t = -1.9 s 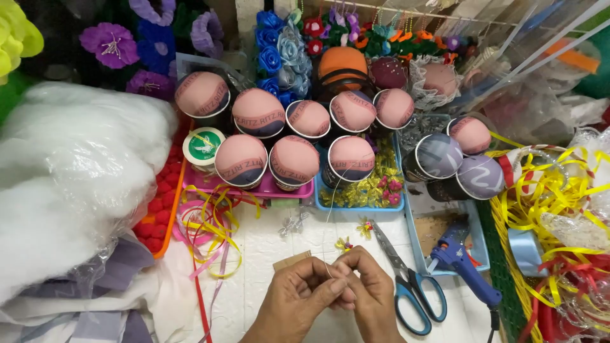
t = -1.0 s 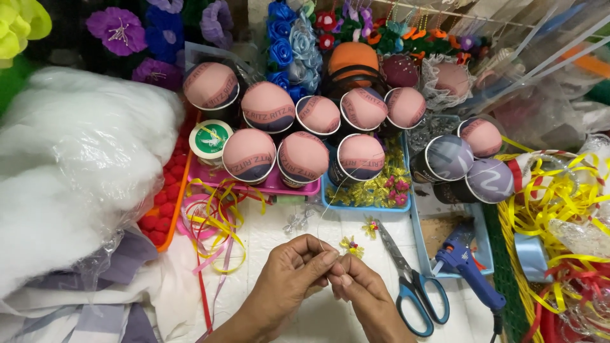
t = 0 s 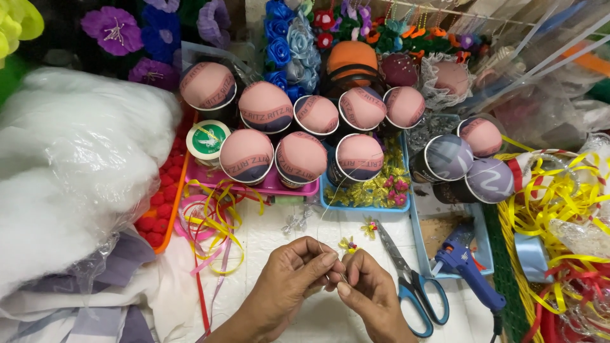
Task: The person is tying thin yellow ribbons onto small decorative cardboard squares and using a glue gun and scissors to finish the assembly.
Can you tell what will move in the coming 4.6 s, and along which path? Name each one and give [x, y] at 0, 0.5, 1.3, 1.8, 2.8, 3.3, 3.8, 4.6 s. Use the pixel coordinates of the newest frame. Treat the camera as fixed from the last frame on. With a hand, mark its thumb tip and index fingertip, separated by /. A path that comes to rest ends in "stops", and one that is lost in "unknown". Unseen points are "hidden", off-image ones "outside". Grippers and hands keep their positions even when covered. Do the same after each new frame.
needle with white thread: [335, 261] [335, 259] [336, 258] [333, 259] [324, 263] [351, 300] [380, 164] [377, 159]
left hand: [332, 256]/[331, 259] [330, 255]/[330, 260] [331, 255]/[333, 261] [330, 249]/[331, 257] [322, 239]/[315, 251] [358, 321]/[353, 325] [357, 313]/[354, 318] [372, 228]/[381, 212]
right hand: [340, 284]/[355, 285] [344, 276]/[350, 277] [341, 273]/[339, 281] [341, 283]/[336, 290] [346, 302]/[347, 312] [361, 293]/[348, 311] [394, 163]/[392, 174] [387, 149]/[398, 155]

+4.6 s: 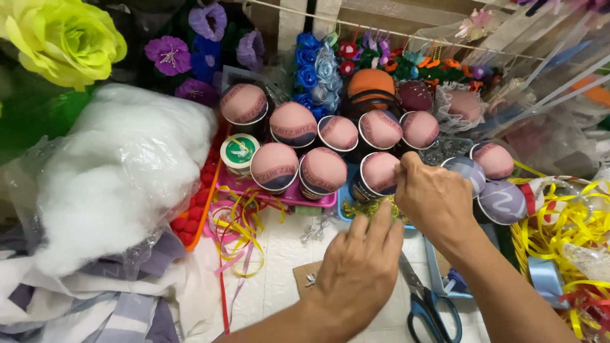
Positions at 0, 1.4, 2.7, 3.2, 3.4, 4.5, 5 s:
thin pink ribbon: [247, 261] [247, 261] [247, 261] [247, 261] [247, 261] [273, 285] [240, 307]
thin red ribbon: [221, 269] [221, 269] [221, 269] [221, 269] [221, 269] [221, 269] [234, 224]
left hand: [387, 237]/[396, 223] [264, 261]/[257, 240] [241, 259]/[232, 255] [231, 255]/[232, 239] [235, 251]/[236, 226] [234, 243]/[230, 225] [221, 240]/[222, 218]
right hand: [402, 167]/[412, 173] [347, 270]/[345, 280] [389, 273]/[388, 261] [305, 275]/[301, 258] [284, 277]/[280, 248] [301, 309]/[301, 316] [279, 303]/[278, 295]

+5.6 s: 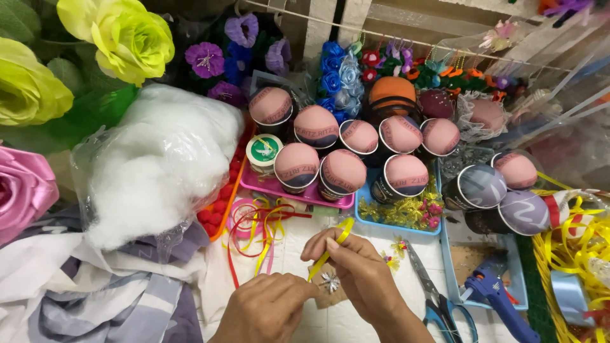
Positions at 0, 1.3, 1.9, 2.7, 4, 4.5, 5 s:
thin yellow ribbon: [329, 252] [339, 252] [346, 261] [333, 248] [344, 244] [384, 267] [406, 264]
blue hot glue gun: [494, 295] [494, 295] [494, 295] [494, 295] [494, 295] [493, 297] [525, 317]
left hand: [297, 292]/[315, 295] [314, 268]/[323, 260] [335, 260]/[334, 240] [324, 247]/[321, 241] [328, 249]/[332, 238] [357, 269]/[360, 256] [381, 265]/[384, 256]
right hand: [328, 242]/[317, 259] [359, 252]/[348, 238] [353, 251]/[339, 252] [343, 251]/[340, 266] unknown

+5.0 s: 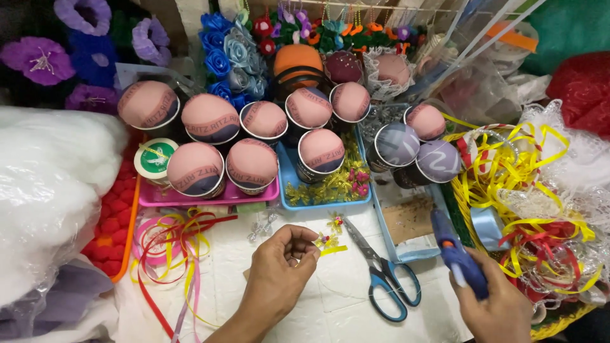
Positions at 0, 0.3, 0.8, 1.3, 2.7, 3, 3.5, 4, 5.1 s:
thin yellow ribbon: [329, 252] [339, 255] [341, 257] [344, 257] [345, 258] [345, 258] [346, 260] [346, 261] [341, 257]
blue hot glue gun: [457, 259] [408, 303] [399, 299] [397, 299] [399, 297] [399, 297] [401, 298] [400, 298] [460, 262]
left hand: [316, 252]/[317, 241] [327, 256]/[330, 246] [331, 260]/[336, 247] [333, 261]/[338, 248] [334, 261]/[338, 249] [336, 262]/[338, 249] [336, 262]/[338, 249] [337, 261]/[336, 247] [328, 260]/[323, 245]
right hand: [454, 281]/[462, 254] [423, 337]/[418, 303] [418, 333]/[410, 304] [421, 333]/[409, 305] [423, 329]/[411, 304] [421, 325]/[410, 306] [424, 330]/[414, 307] [425, 325]/[414, 307] [455, 280]/[471, 261]

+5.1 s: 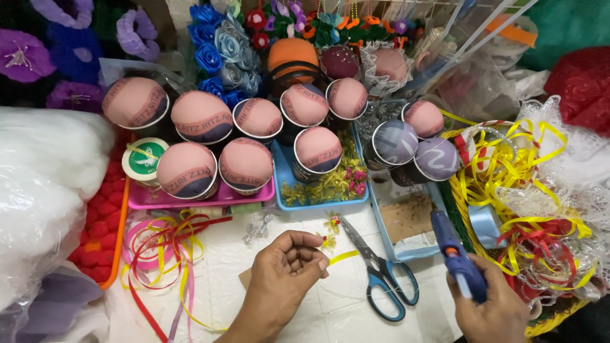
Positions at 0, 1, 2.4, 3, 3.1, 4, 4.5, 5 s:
thin yellow ribbon: [338, 257] [314, 266] [287, 260] [283, 260] [283, 260] [287, 265] stops
blue hot glue gun: [457, 259] [422, 245] stops
left hand: [325, 261]/[320, 245] [302, 273]/[292, 257] [289, 265]/[292, 264] [283, 263]/[294, 259] [282, 263]/[294, 258] [287, 268]/[297, 261] [291, 275]/[298, 272] [289, 272]/[294, 277]
right hand: [452, 277]/[469, 258] [343, 267]/[337, 262] [289, 265]/[289, 269] [281, 267]/[281, 266] [283, 266]/[281, 266] [290, 263]/[288, 252] [291, 261]/[298, 270] [293, 262]/[296, 268]

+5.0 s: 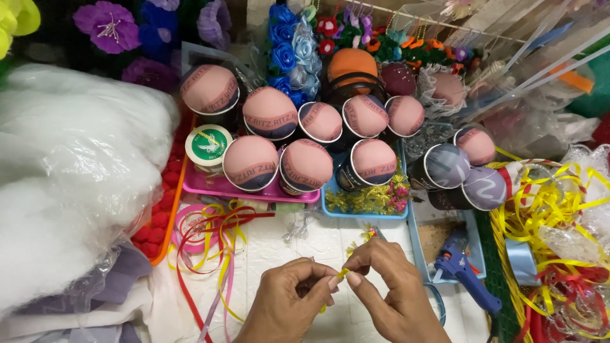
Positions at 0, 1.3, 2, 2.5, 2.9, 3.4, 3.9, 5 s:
thin yellow ribbon: [341, 275] [319, 267] [315, 274] [312, 271] [313, 270] [312, 263] [311, 252] [309, 259]
left hand: [336, 279]/[338, 284] [318, 266]/[319, 275] [317, 264]/[319, 269] [312, 256]/[322, 260] [313, 257]/[322, 261] [308, 256]/[314, 257] [304, 251]/[310, 245] [302, 248]/[307, 251]
right hand: [351, 271]/[349, 277] [330, 262]/[325, 261] [332, 260]/[324, 264] [339, 263]/[317, 255] [345, 263]/[321, 254] [333, 254]/[323, 252] [315, 246]/[318, 258] [317, 248]/[317, 252]

